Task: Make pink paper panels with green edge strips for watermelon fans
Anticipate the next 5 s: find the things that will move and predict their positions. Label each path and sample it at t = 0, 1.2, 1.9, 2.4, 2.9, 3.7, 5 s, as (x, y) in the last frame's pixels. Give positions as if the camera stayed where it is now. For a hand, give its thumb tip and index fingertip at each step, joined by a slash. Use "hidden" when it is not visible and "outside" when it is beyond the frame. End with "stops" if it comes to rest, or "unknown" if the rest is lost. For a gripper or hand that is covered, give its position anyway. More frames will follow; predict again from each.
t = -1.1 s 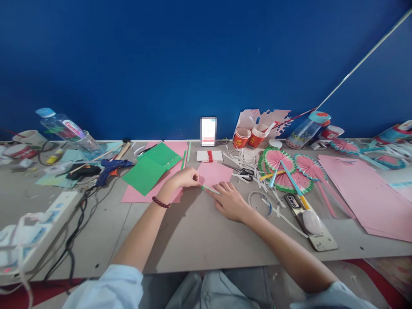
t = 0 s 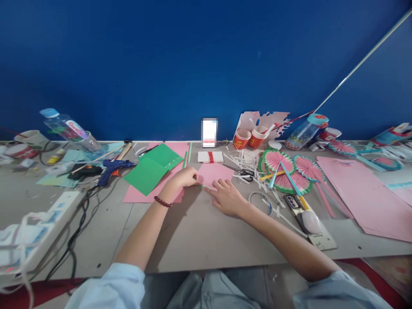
small pink paper panel with green edge strip: (215, 175) (215, 175) (215, 175) (214, 175) (213, 179) (208, 182) (208, 186)
left hand: (200, 184)/(192, 184) (196, 182)/(193, 181) (195, 180)/(193, 181) (192, 176)/(191, 181) (203, 206)/(208, 194) (207, 218)/(212, 206) (206, 212)/(208, 213)
right hand: (213, 199)/(204, 188) (208, 196)/(200, 188) (207, 195)/(199, 186) (207, 194)/(201, 190) (221, 184)/(210, 180) (218, 195)/(216, 172) (231, 173)/(225, 173)

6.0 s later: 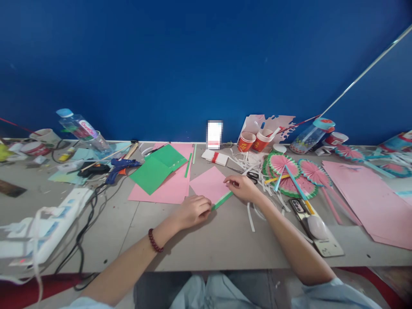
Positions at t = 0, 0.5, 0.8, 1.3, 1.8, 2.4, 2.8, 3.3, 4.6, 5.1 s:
small pink paper panel with green edge strip: (212, 186) (209, 183) (212, 189) (211, 195) (212, 186) (217, 186) (215, 186) stops
thin roll of double-sided tape: (265, 208) (265, 208) (265, 208) (265, 208) (265, 208) (265, 208) (265, 208) (265, 208) (263, 200) (223, 206)
left hand: (209, 210)/(209, 213) (205, 203)/(209, 203) (199, 193)/(202, 187) (203, 195)/(204, 186) (199, 190)/(200, 186) (204, 203)/(209, 196) (202, 202)/(208, 194) (203, 202)/(205, 193) (201, 194)/(204, 185) (219, 222)/(221, 205)
right hand: (229, 184)/(224, 183) (224, 189)/(219, 192) (229, 182)/(223, 186) (227, 185)/(223, 183) (228, 176)/(228, 168) (233, 178)/(228, 170) (234, 177)/(228, 174) (246, 168)/(241, 165) (270, 213)/(269, 211) (231, 223)/(228, 222)

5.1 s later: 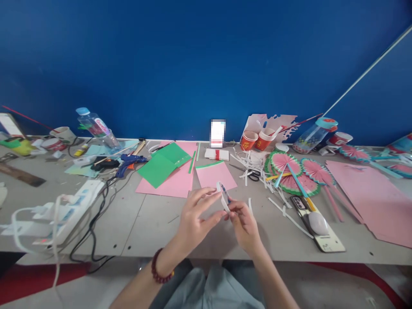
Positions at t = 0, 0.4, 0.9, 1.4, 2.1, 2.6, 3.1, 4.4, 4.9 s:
thin roll of double-sided tape: (224, 197) (223, 201) (220, 210) (230, 202) (238, 180) (237, 188) (234, 192) stops
left hand: (221, 210)/(222, 194) (216, 215)/(222, 213) (211, 216)/(217, 217) (203, 213)/(211, 204) (207, 207)/(213, 193) (203, 208)/(213, 194) stops
right hand: (232, 212)/(229, 212) (228, 216)/(223, 212) (224, 219)/(221, 216) (230, 205)/(228, 207) (228, 179)/(226, 181) (223, 185)/(221, 187) (221, 188)/(220, 189) stops

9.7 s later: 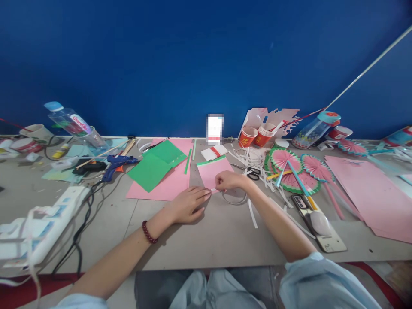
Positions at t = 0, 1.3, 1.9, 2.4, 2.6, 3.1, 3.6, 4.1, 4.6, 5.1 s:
left hand: (202, 209)/(213, 197) (204, 205)/(211, 194) (209, 196)/(210, 194) (212, 190)/(212, 193) (204, 183)/(205, 186) (215, 189)/(215, 190) (206, 185)/(208, 187) (214, 187)/(214, 186) (198, 175)/(198, 179) (199, 182)/(205, 179)

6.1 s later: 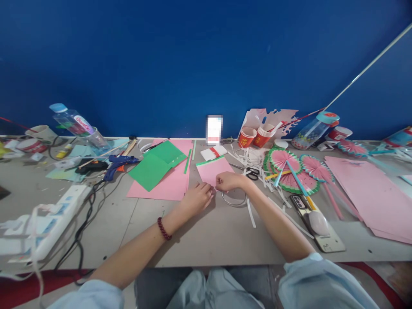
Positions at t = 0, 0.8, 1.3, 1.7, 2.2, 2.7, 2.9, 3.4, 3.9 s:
right hand: (221, 190)/(220, 190) (221, 188)/(225, 189) stops

